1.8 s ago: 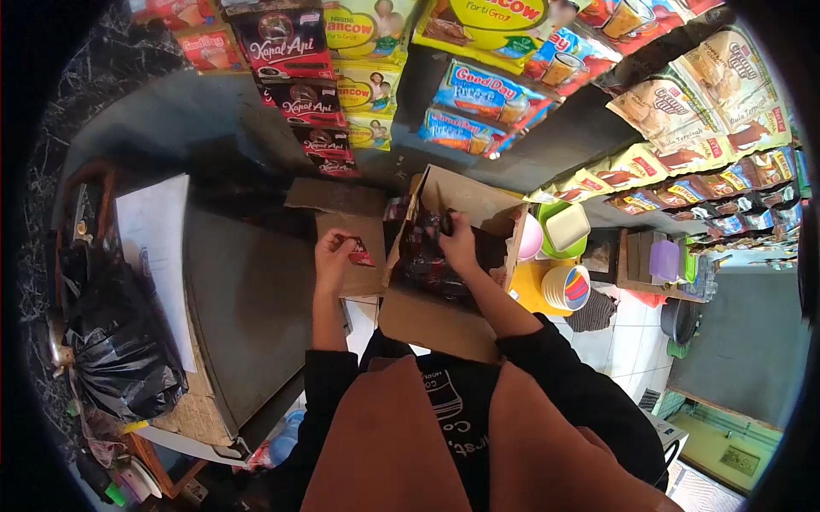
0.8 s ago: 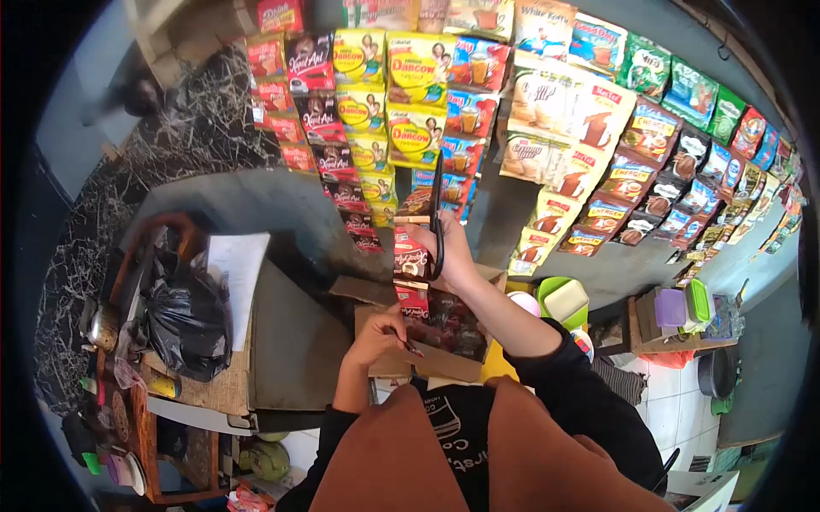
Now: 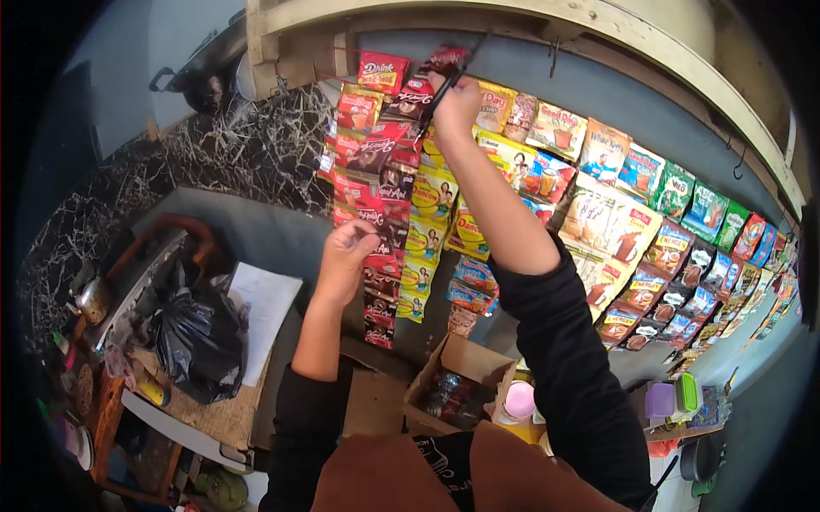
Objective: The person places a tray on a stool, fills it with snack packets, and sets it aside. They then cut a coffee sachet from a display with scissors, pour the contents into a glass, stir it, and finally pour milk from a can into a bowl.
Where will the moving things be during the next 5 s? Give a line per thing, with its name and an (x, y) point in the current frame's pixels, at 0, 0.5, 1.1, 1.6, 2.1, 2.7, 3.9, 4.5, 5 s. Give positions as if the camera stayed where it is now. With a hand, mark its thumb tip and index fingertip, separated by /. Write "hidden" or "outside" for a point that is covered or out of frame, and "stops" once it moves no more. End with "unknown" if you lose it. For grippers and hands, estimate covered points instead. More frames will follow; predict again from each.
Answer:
black scissors: (448, 84) (478, 54) (467, 84) (451, 64) (431, 60) (473, 57) (437, 70) (496, 127) (452, 437)
single red and black coffee sachet: (381, 241) (372, 122) (409, 76) (398, 68) (405, 56) (413, 114) (398, 132) (354, 323) (368, 506)
strip of red and black coffee sachets: (400, 134) (388, 73) (431, 49) (424, 46) (427, 40) (445, 92) (435, 106) (408, 157) (408, 157)
left hand: (378, 236)/(372, 232) (369, 103)/(371, 100) (406, 52)/(409, 50) (388, 41)/(394, 39) (401, 48)/(400, 45) (422, 109)/(421, 105) (398, 123)/(397, 120) (350, 316)/(347, 313) (364, 508)/(361, 508)
right hand: (427, 73)/(445, 77) (465, 31)/(464, 42) (437, 82)/(451, 87) (414, 87)/(430, 60) (410, 86)/(441, 68) (436, 52)/(448, 63) (420, 80)/(448, 76) (480, 152)/(500, 151) (448, 447)/(444, 438)

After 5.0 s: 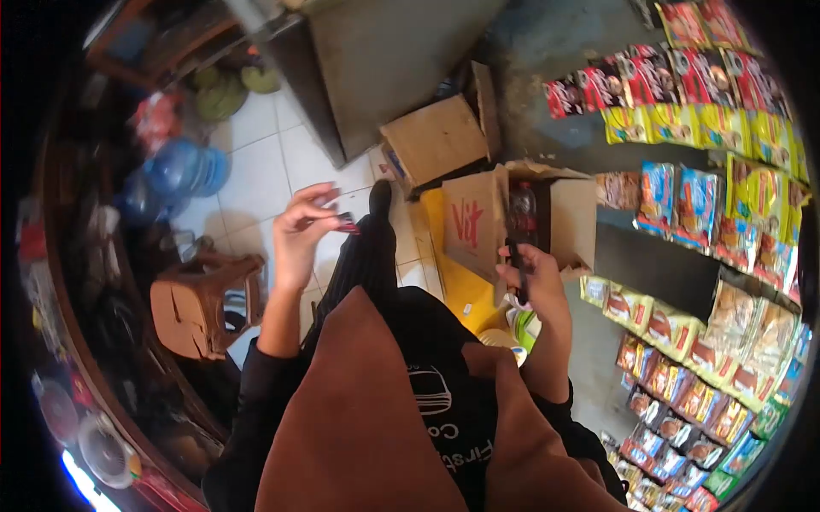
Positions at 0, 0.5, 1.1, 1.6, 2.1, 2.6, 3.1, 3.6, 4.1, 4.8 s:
black scissors: (515, 262) (345, 222) (162, 171) (105, 140) (70, 159) (73, 162) hidden hidden hidden hidden
single red and black coffee sachet: (347, 224) (231, 218) (99, 233) (73, 228) (65, 218) (58, 212) (44, 179) hidden (40, 183) (43, 178)
left hand: (339, 221)/(335, 218) (229, 226)/(221, 225) (101, 234)/(97, 238) (75, 227)/(72, 231) (66, 220)/(63, 224) (58, 215)/(57, 218) (44, 181)/(42, 184) unknown
right hand: (499, 266)/(505, 251) (346, 238)/(346, 230) (162, 182)/(167, 170) (107, 141)/(106, 138) (73, 158)/(71, 153) (74, 163)/(75, 157) unknown

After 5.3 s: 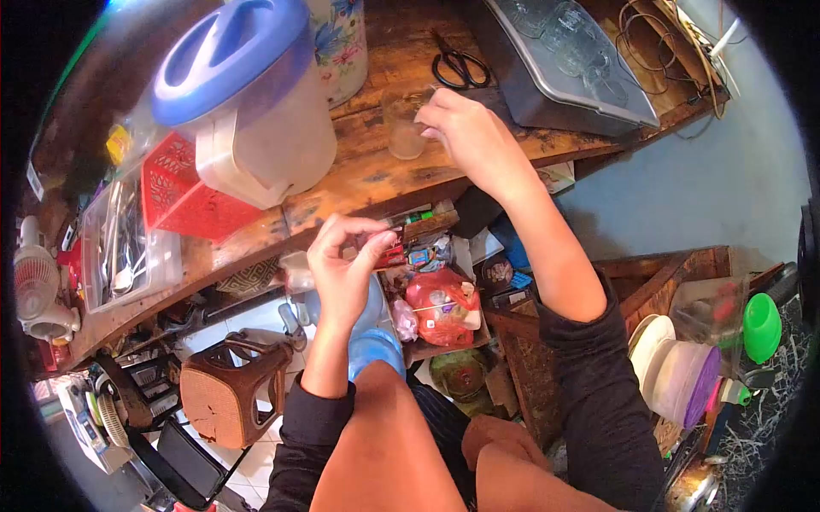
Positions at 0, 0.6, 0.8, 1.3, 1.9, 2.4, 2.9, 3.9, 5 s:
single red and black coffee sachet: (389, 248) (461, 167) (500, 184) (493, 316) (372, 366) (367, 380) (354, 371) (425, 384) hidden
clear drinking glass with yellow print: (406, 124) (405, 117) (405, 117) (415, 309) (356, 367) (358, 378) (349, 367) (394, 380) (359, 377)
left hand: (386, 235)/(378, 228) (421, 147)/(370, 112) (435, 141)/(378, 88) (432, 312)/(415, 275) (382, 367)/(373, 336) (385, 377)/(371, 343) (373, 366)/(357, 329) (399, 379)/(395, 348) (367, 375)/(358, 324)
right hand: (437, 133)/(427, 122) (443, 178)/(443, 159) (490, 191)/(491, 172) (494, 324)/(509, 288) (376, 374)/(390, 356) (376, 385)/(387, 379) (369, 376)/(370, 365) (407, 382)/(423, 384) (394, 374)/(410, 353)

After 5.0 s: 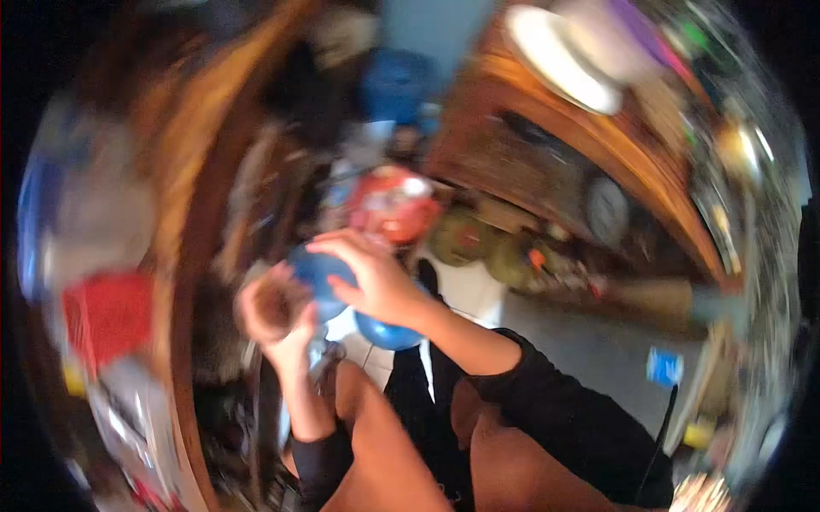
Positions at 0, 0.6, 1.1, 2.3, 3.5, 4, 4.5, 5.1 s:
clear drinking glass with yellow print: (270, 305) (494, 324) (564, 415) (84, 194) hidden hidden hidden hidden
left hand: (316, 303)/(268, 272) (505, 347)/(509, 305) (564, 439)/(574, 397) unknown
right hand: (340, 279)/(325, 246) (694, 347)/(703, 362) (696, 349)/(701, 365) (107, 276)/(84, 139) unknown

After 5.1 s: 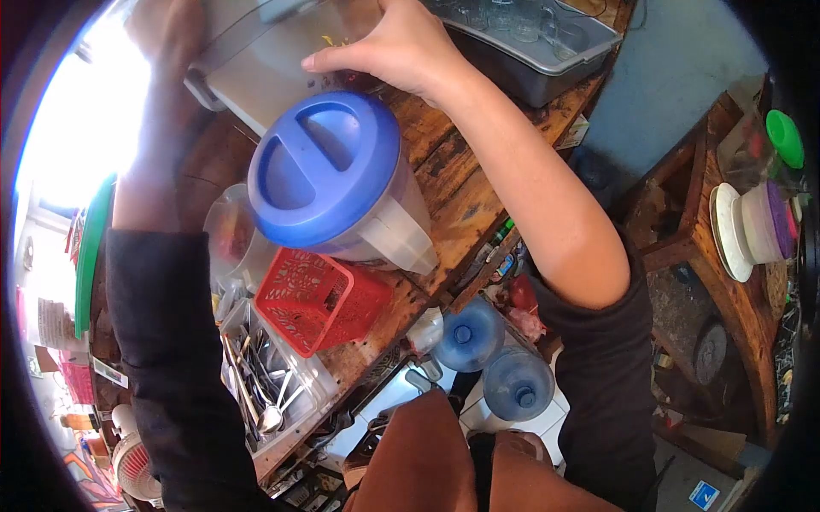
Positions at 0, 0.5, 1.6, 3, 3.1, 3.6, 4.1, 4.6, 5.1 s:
clear drinking glass with yellow print: (346, 36) (350, 36) (410, 67) (360, 489) (346, 488) (332, 463) (410, 441) (527, 454) (563, 442)
metal spoon: hidden hidden hidden hidden hidden (224, 244) (440, 464) (530, 478) (569, 473)
left hand: outside outside outside (396, 489)/(336, 468) (379, 487)/(321, 467) (359, 468)/(312, 438) (437, 449)/(392, 421) (551, 457)/(524, 436) (582, 444)/(560, 424)
right hand: (319, 57)/(370, 10) (322, 58)/(380, 8) (387, 81)/(441, 32) (299, 377)/(265, 353) (224, 282)/(219, 256) (226, 228)/(225, 219) (469, 469)/(448, 480) (551, 481)/(546, 480) (584, 473)/(583, 471)

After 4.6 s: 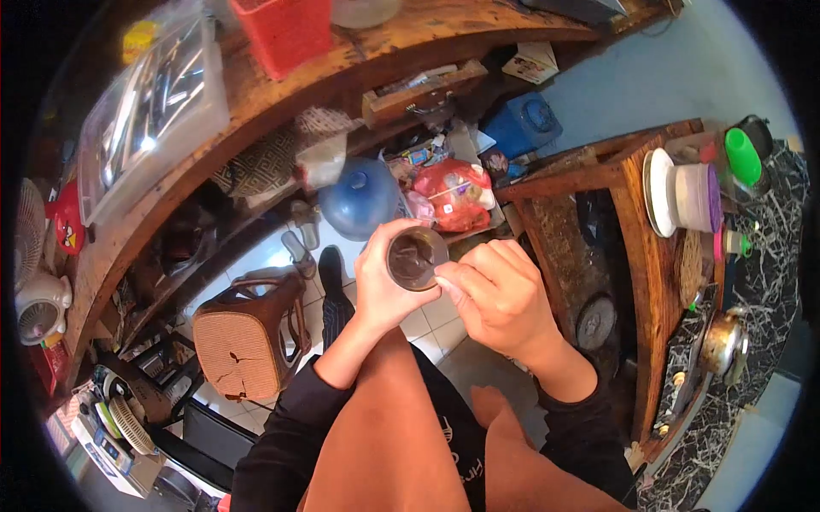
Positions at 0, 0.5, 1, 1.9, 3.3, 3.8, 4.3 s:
clear drinking glass with yellow print: (416, 259) (458, 271) (459, 274) (449, 276) stops
metal spoon: (424, 266) (473, 290) (481, 284) (470, 275) (466, 289) (464, 287) (466, 277)
left hand: (444, 276)/(419, 225) (479, 286)/(460, 242) (482, 283)/(460, 245) (468, 286)/(447, 250) (474, 282)/(452, 248) (468, 281)/(447, 245) (467, 281)/(449, 248)
right hand: (452, 285)/(447, 272) (490, 301)/(492, 291) (489, 293)/(493, 286) (485, 284)/(488, 274) (479, 301)/(480, 294) (477, 302)/(476, 295) (477, 289)/(475, 280)

